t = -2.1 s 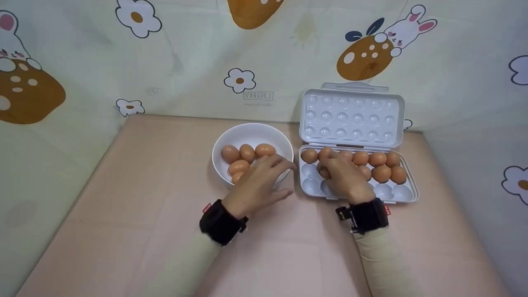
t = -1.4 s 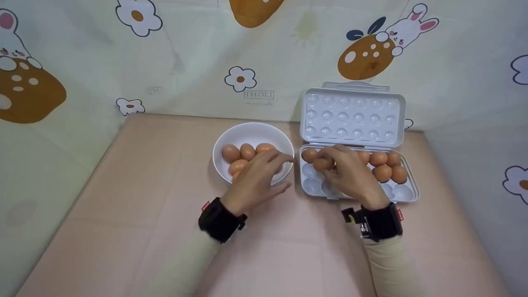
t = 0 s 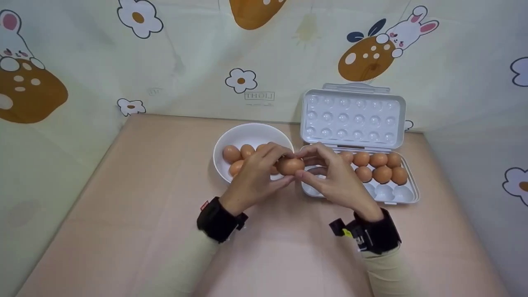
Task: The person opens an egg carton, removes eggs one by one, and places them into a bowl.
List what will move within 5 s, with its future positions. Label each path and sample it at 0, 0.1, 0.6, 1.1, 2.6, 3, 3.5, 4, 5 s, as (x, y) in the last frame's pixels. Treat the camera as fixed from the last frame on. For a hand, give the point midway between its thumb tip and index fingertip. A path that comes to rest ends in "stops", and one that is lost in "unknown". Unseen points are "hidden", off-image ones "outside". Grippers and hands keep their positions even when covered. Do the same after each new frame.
brown egg: (290, 166) (287, 163) (258, 141) (247, 134) (236, 150) (236, 151) hidden hidden (233, 150)
left hand: (290, 168) (286, 166) (259, 145) (246, 138) (233, 147) (232, 151) (239, 150) (270, 153) (296, 179)
right hand: (293, 167) (294, 166) (309, 160) (310, 159) (310, 160) (310, 160) (321, 156) (335, 161) (339, 179)

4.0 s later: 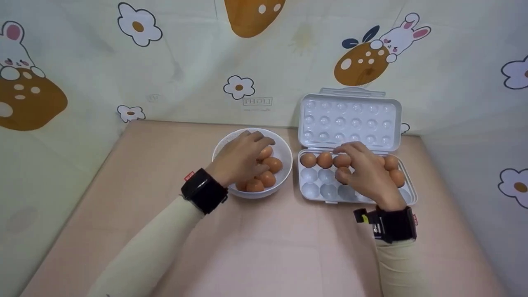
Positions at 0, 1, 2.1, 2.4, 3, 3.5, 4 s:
brown egg: (342, 175) (340, 174) (308, 161) (299, 164) (295, 166) (275, 151) (252, 137)
left hand: (268, 157) (294, 183) (293, 168) (295, 168) (293, 168) (275, 154) (252, 143)
right hand: (333, 165) (337, 182) (305, 162) (298, 163) (294, 166) (305, 159) (317, 154)

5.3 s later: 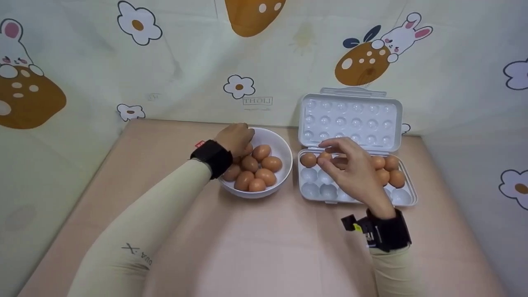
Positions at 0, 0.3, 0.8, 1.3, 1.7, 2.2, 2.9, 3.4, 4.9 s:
brown egg: (361, 177) (361, 177) (361, 177) (361, 177) (361, 177) (361, 176) (359, 174) (341, 159) (253, 150)
left hand: (244, 148) (244, 149) (246, 145) (267, 146) (281, 157) (295, 175) (295, 176) (292, 169) (253, 154)
right hand: (316, 156) (316, 157) (323, 156) (345, 159) (350, 165) (353, 174) (357, 179) (335, 162) (335, 170)

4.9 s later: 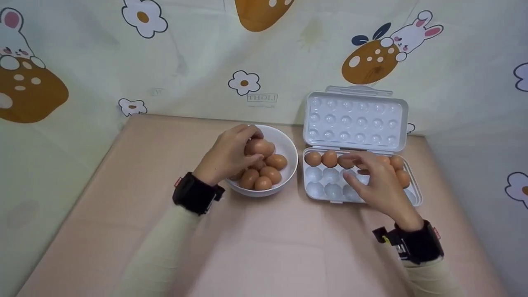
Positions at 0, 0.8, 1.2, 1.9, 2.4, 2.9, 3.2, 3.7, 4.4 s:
brown egg: (260, 148) (248, 148) (248, 153) (247, 156) stops
brown egg: hidden (383, 177) (383, 177) (383, 177) (383, 178) (383, 178) (383, 178) (337, 161) (299, 165)
left hand: (259, 151) (245, 160) (251, 163) (260, 158) (288, 179) (298, 188) (296, 183) (293, 171) (294, 169)
right hand: (341, 169) (373, 181) (373, 180) (377, 180) (378, 181) (377, 183) (375, 181) (335, 166) (296, 166)

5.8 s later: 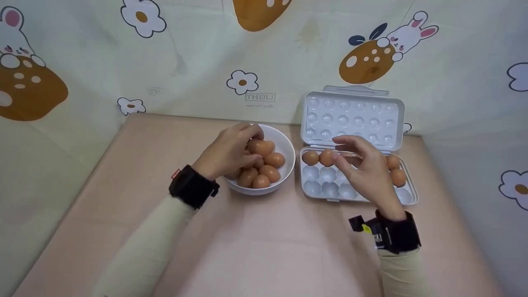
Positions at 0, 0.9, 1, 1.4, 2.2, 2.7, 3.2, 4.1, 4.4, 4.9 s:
brown egg: (262, 148) (262, 159) stops
brown egg: (398, 177) (398, 177) (398, 177) (398, 177) (398, 177) (396, 175) (394, 174) (390, 161) (350, 151) (311, 161)
left hand: (258, 153) (260, 165) (261, 166) (264, 169) (279, 162) (306, 176) (314, 185) (312, 174) (309, 167) (309, 163)
right hand: (330, 151) (371, 140) (373, 140) (383, 142) (387, 160) (386, 173) (388, 185) (384, 162) (346, 151) (308, 161)

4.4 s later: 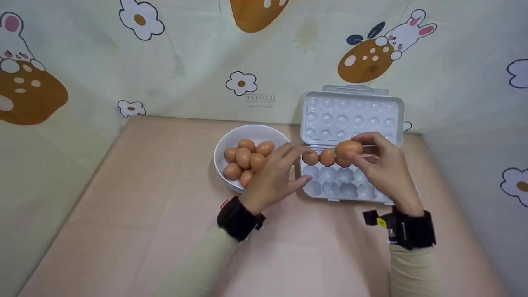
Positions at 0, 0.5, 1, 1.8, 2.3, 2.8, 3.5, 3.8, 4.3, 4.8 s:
brown egg: (349, 150) (310, 161) (287, 155) (239, 166) (237, 173) (237, 173) (240, 177) (240, 177) hidden hidden
left hand: (309, 167) (308, 163) (286, 158) (237, 170) (238, 180) (238, 179) (247, 158) (260, 155) (277, 162) (281, 168)
right hand: (345, 150) (308, 161) (312, 159) (345, 145) (346, 145) (344, 146) (333, 146) (317, 149) (303, 159) (306, 165)

